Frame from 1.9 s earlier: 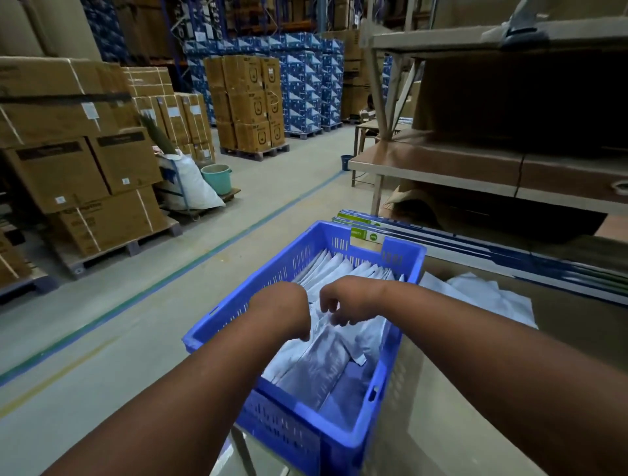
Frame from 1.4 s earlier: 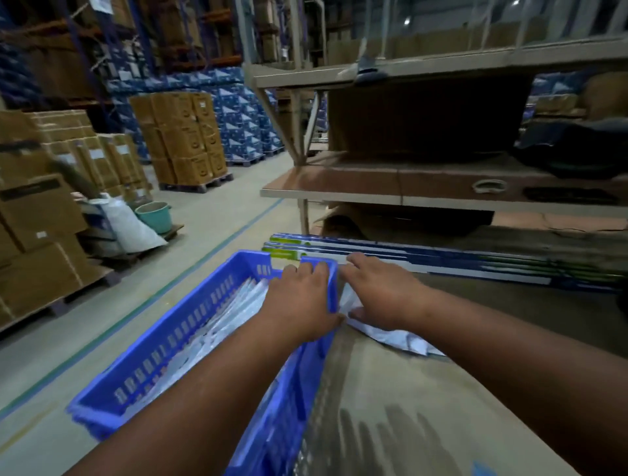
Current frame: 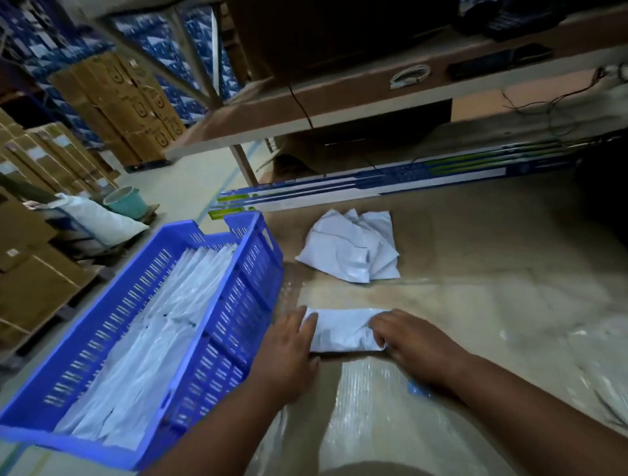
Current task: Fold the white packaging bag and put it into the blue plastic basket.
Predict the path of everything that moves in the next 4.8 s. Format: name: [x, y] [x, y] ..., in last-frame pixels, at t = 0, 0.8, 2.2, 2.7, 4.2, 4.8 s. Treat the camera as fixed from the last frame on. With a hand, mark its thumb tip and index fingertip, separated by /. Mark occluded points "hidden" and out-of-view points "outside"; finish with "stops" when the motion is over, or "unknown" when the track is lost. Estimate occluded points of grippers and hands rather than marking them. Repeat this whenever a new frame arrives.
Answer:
white packaging bag: [344, 330] [389, 370] [402, 393] [389, 391] [403, 392] [397, 389]
left hand: [312, 366]/[311, 320] [322, 334]/[320, 354] [409, 403]/[409, 356] [394, 390]/[400, 349] [357, 404]/[357, 361] [347, 424]/[351, 384]
right hand: [394, 348]/[386, 342] [470, 348]/[460, 351] [417, 397]/[428, 356] [409, 368]/[409, 342] [377, 394]/[382, 358] [366, 423]/[364, 378]

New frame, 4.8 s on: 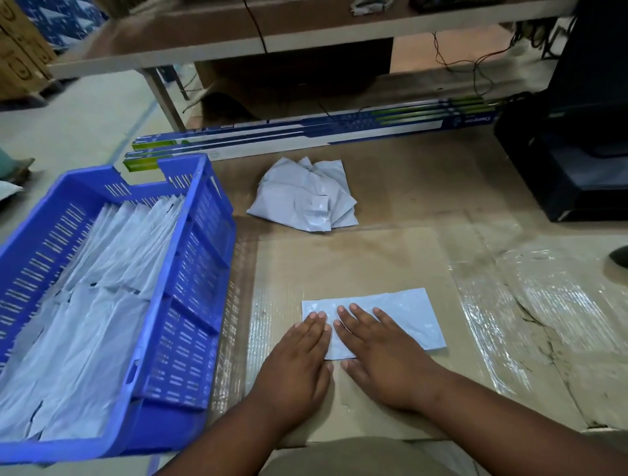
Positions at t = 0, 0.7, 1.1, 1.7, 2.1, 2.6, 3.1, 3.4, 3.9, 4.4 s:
white packaging bag: [373, 322] [371, 325] [392, 332] [374, 325] [374, 320] [386, 325] [360, 322] [274, 291] [57, 313] [126, 359]
left hand: [326, 361]/[326, 326] [364, 356]/[360, 317] [387, 357]/[387, 315] [343, 340]/[334, 304] [370, 326]/[360, 293] [372, 333]/[354, 265] [341, 307]/[329, 302] [254, 283]/[230, 285] [14, 359]/outside [66, 412]/[41, 418]
right hand: [345, 357]/[337, 318] [395, 350]/[380, 307] [433, 358]/[424, 318] [399, 335]/[393, 295] [384, 324]/[376, 295] [401, 315]/[391, 271] [376, 303]/[371, 289] [287, 252]/[287, 251] [74, 232]/[64, 231] [150, 329]/[141, 322]

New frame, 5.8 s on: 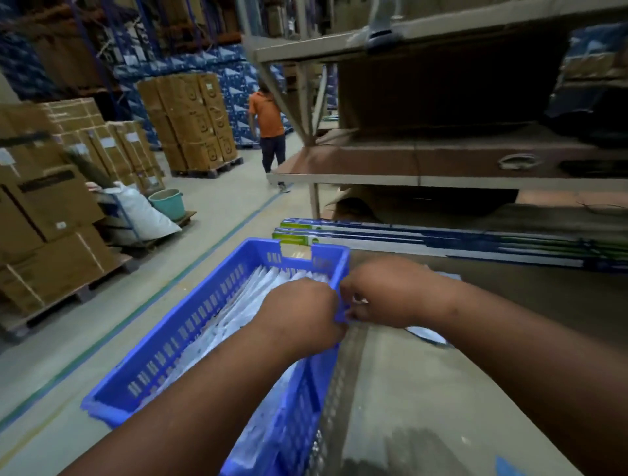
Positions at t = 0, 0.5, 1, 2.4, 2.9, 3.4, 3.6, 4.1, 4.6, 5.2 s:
white packaging bag: [428, 335] [428, 335] [416, 302] [520, 454] [506, 458] [503, 459] [502, 455] [510, 468] [507, 464] [498, 460]
left hand: [345, 320]/[325, 316] [442, 339]/[426, 335] [426, 339]/[415, 344] [453, 469]/[448, 417] [467, 465]/[451, 418] outside/[476, 430] [494, 474]/[476, 425] outside/[525, 441] outside/[536, 454] outside/[466, 430]
right hand: [345, 314]/[346, 299] [466, 347]/[465, 337] [433, 313]/[437, 312] [455, 455]/[449, 410] [503, 424]/[479, 403] [509, 475]/[500, 430] [514, 469]/[496, 422] outside/[538, 444] [536, 468]/[508, 430] outside/[479, 430]

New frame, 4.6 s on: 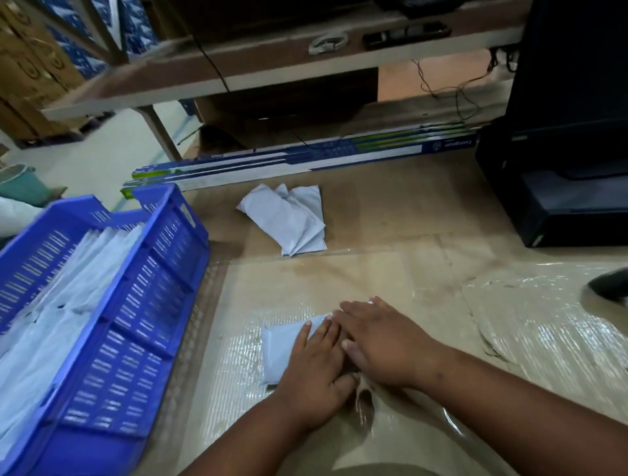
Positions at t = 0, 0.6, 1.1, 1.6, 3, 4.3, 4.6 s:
white packaging bag: [319, 345] [317, 344] [327, 344] [335, 333] [255, 328] [66, 370] [45, 406]
left hand: [352, 371]/[355, 327] [304, 385]/[299, 328] [313, 387]/[296, 334] [277, 358]/[264, 309] [252, 333]/[235, 312] [63, 398]/[51, 393] [58, 397]/[35, 404]
right hand: [344, 340]/[335, 315] [321, 368]/[316, 324] [313, 377]/[315, 326] [354, 335]/[355, 289] [256, 307]/[260, 298] [78, 339]/[71, 328] unknown

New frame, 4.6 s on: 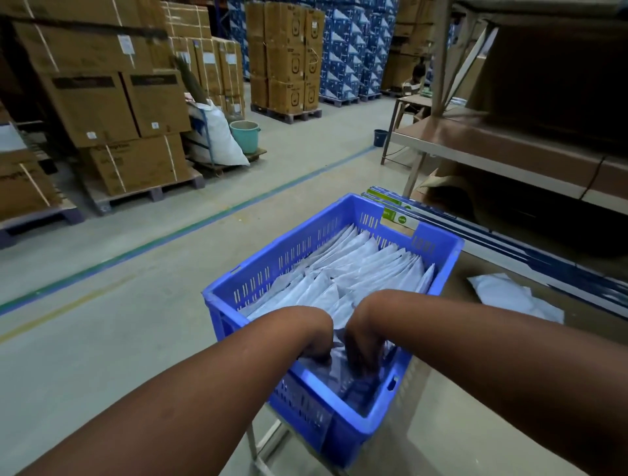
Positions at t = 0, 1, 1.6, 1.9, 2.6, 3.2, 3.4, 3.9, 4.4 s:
white packaging bag: [341, 368] [350, 359] [332, 336] [329, 351] hidden hidden hidden hidden hidden
white packaging bag: [505, 294] [505, 294] [505, 294] [505, 294] [505, 294] [504, 313] [481, 310] [496, 401] outside
left hand: [330, 359]/[315, 351] [353, 373]/[315, 352] [296, 357]/[281, 347] [343, 332]/[321, 317] [539, 354]/[535, 322] [545, 388]/[535, 366] [524, 381]/[520, 364] [552, 397]/[543, 395] outside/[538, 459]

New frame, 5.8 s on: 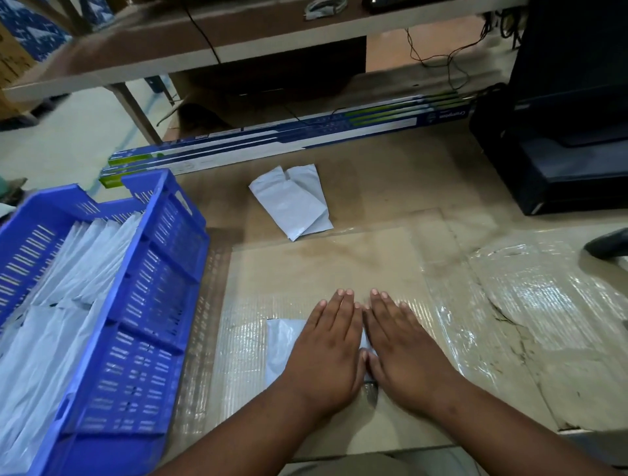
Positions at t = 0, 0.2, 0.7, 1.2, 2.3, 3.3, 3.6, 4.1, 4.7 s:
white packaging bag: [329, 350] [332, 354] [335, 348] [335, 350] [332, 349] [332, 348] [346, 314] [343, 314] [339, 313]
left hand: [360, 346]/[355, 305] [361, 362]/[356, 315] [337, 340]/[342, 302] [328, 352]/[322, 312] [295, 371]/[282, 329] [331, 382]/[331, 338] [349, 340]/[342, 298] [334, 337]/[326, 300] [338, 325]/[320, 294]
right hand: [367, 346]/[370, 306] [365, 347]/[370, 309] [344, 322]/[343, 292] [339, 339]/[346, 305] [313, 373]/[308, 333] [356, 373]/[337, 331] [380, 347]/[373, 304] [335, 333]/[333, 295] [341, 321]/[325, 289]

